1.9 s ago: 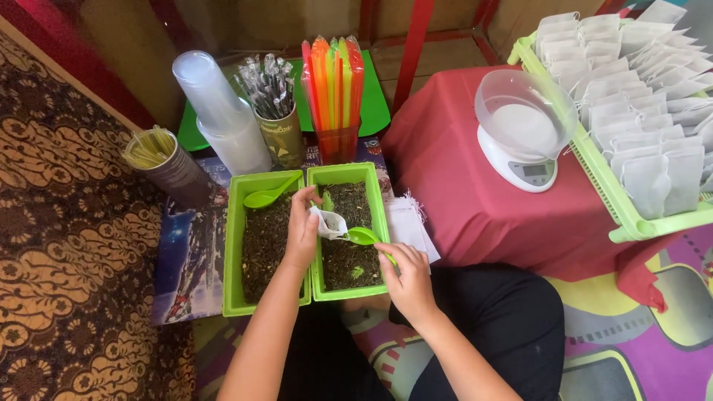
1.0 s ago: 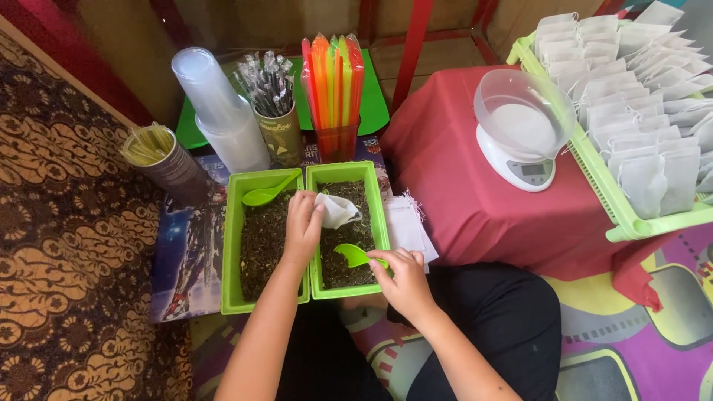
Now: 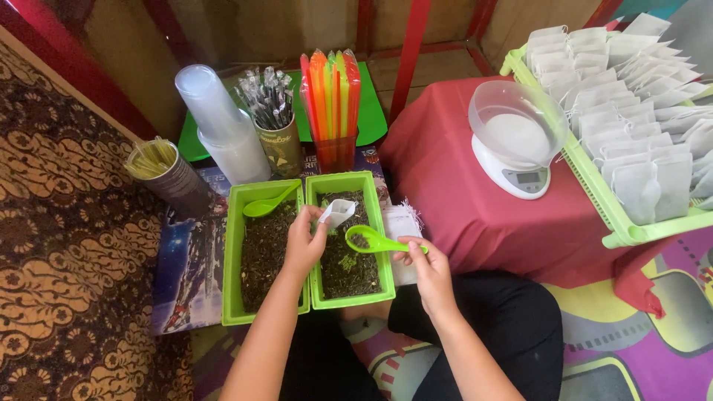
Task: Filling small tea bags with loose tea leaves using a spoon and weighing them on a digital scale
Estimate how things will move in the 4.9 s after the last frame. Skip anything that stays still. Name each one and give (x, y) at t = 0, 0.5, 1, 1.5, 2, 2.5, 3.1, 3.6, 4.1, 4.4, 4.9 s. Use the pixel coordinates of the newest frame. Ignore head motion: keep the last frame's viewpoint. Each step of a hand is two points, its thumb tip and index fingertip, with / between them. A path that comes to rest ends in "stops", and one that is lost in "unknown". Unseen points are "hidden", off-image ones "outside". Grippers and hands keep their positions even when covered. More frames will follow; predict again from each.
green plastic spoon: (375, 242) (374, 205) (359, 209) (363, 211) (361, 268) (357, 267) (346, 258) stops
white drawstring tea bag: (338, 213) (338, 220) (335, 222) (336, 225) (328, 218) (333, 224) (334, 228) (340, 211) (329, 210) (327, 210) (332, 206)
left hand: (325, 221)/(324, 221) (331, 222)/(327, 221) (332, 221)/(326, 213) (328, 219)/(333, 215) (318, 214)/(319, 216) (318, 217)/(329, 216) (315, 215)/(328, 211) (345, 235)/(323, 200) (342, 230)/(317, 200) (337, 230)/(314, 198) (340, 230)/(314, 191)
right hand: (412, 243)/(398, 238) (406, 213)/(395, 204) (377, 231)/(366, 220) (384, 236)/(370, 223) (375, 266)/(371, 262) (382, 255)/(381, 253) (337, 237)/(342, 237) (343, 210)/(342, 207) (343, 225)/(346, 213) (340, 230)/(342, 216) (337, 229)/(340, 217)

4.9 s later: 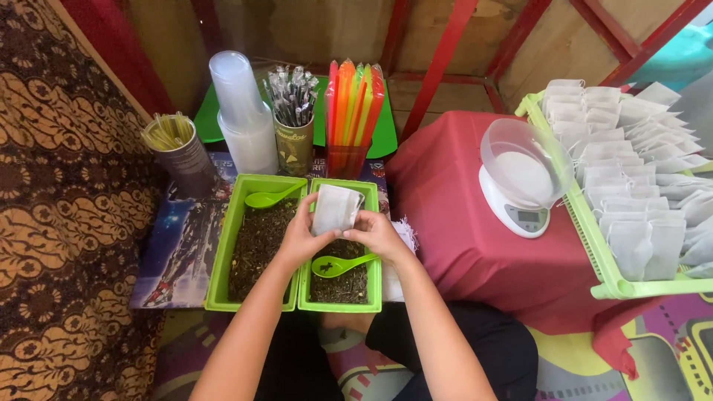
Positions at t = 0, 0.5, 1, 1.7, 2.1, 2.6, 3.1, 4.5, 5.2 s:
white drawstring tea bag: (335, 211) (342, 216) (335, 213) (340, 201) (330, 206) (335, 221) (338, 216) (351, 205) (441, 160)
left hand: (340, 235)/(321, 194) (338, 237)/(326, 194) (336, 229)/(319, 195) (343, 232)/(339, 214) (343, 231)/(335, 211) (341, 228)/(334, 220) (340, 232)/(329, 228) (333, 227)/(328, 209) (327, 218)/(331, 210)
right hand: (336, 234)/(341, 223) (342, 226)/(343, 210) (340, 235)/(342, 217) (346, 224)/(349, 208) (346, 229)/(337, 218) (340, 242)/(341, 209) (338, 236)/(341, 215) (347, 226)/(347, 214) (441, 184)/(452, 166)

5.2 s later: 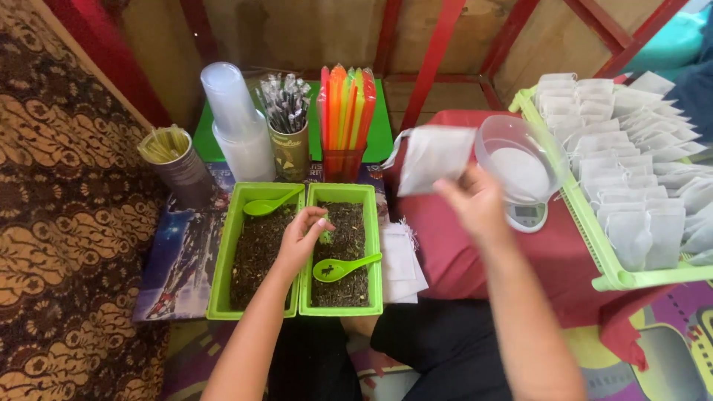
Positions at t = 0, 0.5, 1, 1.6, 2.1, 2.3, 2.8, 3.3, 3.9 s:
white drawstring tea bag: (433, 159) (525, 147) (517, 157) (517, 157) (507, 153) (506, 152) (668, 138) (671, 235) (680, 232)
right hand: (435, 183)/(445, 165) (534, 163)/(558, 134) (555, 156)/(556, 140) (559, 142)/(554, 134) (524, 160)/(530, 137) (525, 151)/(540, 124) (676, 143)/(669, 124) (687, 234)/(676, 232) (691, 250)/(709, 211)

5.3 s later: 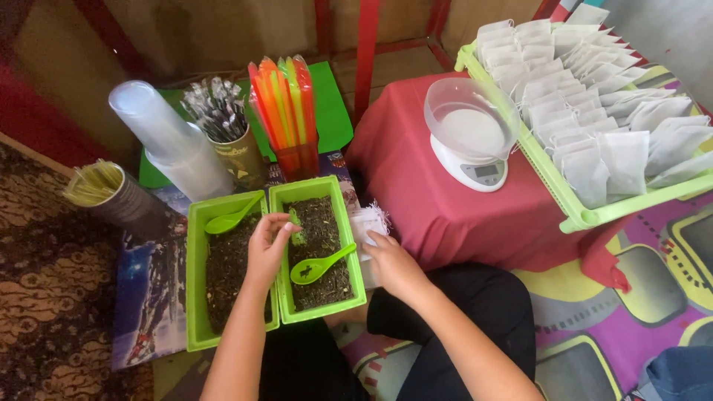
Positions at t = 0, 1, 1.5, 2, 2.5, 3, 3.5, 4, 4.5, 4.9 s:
white drawstring tea bag: (370, 231) (305, 232) (306, 225) (307, 228) (303, 231) (299, 231) (315, 240) (318, 236) (318, 258) (300, 268)
left hand: (290, 225)/(291, 218) (306, 235)/(303, 233) (301, 232)/(300, 229) (303, 233)/(302, 227) (316, 248)/(309, 210) (313, 242)/(297, 209) (304, 227)/(285, 196) (304, 222)/(291, 198) (296, 271)/(270, 241) (320, 270)/(304, 238)
right hand: (376, 260)/(362, 246) (318, 231)/(306, 213) (318, 215)/(324, 221) (323, 233)/(312, 227) (305, 237)/(303, 232) (309, 241)/(300, 231) (334, 250)/(333, 245) (336, 247)/(333, 243) (344, 270)/(340, 267) (312, 266)/(305, 262)

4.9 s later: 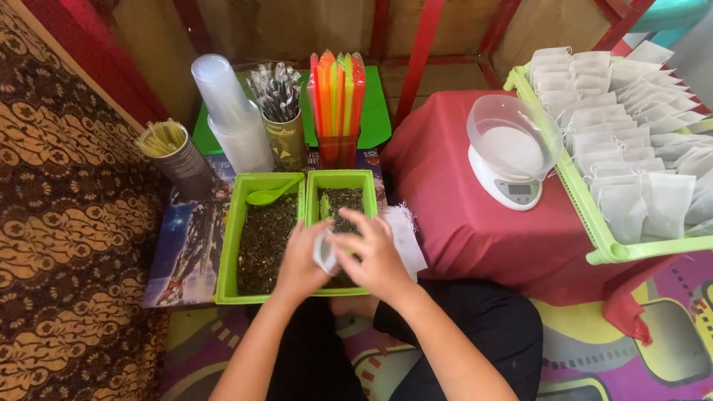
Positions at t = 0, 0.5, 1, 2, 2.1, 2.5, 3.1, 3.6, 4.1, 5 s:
green plastic spoon: (343, 249) (348, 245) (346, 253) (352, 269) (358, 265) (368, 251) (365, 233) (342, 231) (349, 211) (334, 263)
white drawstring tea bag: (325, 252) (293, 234) (313, 234) (309, 239) (305, 238) (307, 215) (326, 230) (325, 230) (320, 225) (318, 223)
left hand: (342, 258)/(333, 225) (324, 239)/(298, 209) (333, 245)/(310, 213) (334, 247)/(310, 217) (334, 248)/(306, 215) (330, 226)/(312, 194) (332, 244)/(335, 211) (341, 241)/(335, 216) (332, 229)/(323, 211) (329, 231)/(320, 208)
right hand: (338, 251)/(332, 246) (360, 243)/(362, 240) (355, 259)/(348, 252) (365, 264)/(356, 263) (378, 259)/(366, 258) (401, 243)/(386, 245) (399, 228)/(385, 230) (346, 244)/(342, 233) (371, 238)/(356, 225) (348, 267)/(344, 265)

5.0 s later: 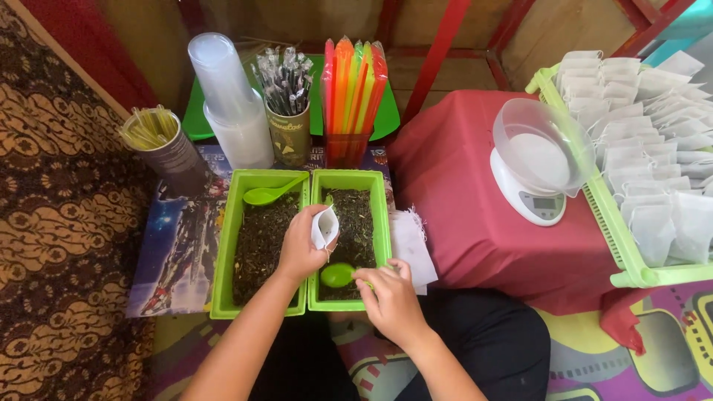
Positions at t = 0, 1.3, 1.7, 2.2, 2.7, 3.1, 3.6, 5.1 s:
green plastic spoon: (343, 275) (370, 235) (370, 240) (369, 246) (365, 277) (356, 287) (375, 274) (350, 235)
right hand: (359, 281)/(354, 278) (383, 267)/(375, 251) (381, 272)/(376, 257) (382, 274)/(377, 261) (385, 290)/(378, 284) (377, 293)/(367, 286) (411, 271)/(396, 267) (356, 268)/(352, 254)

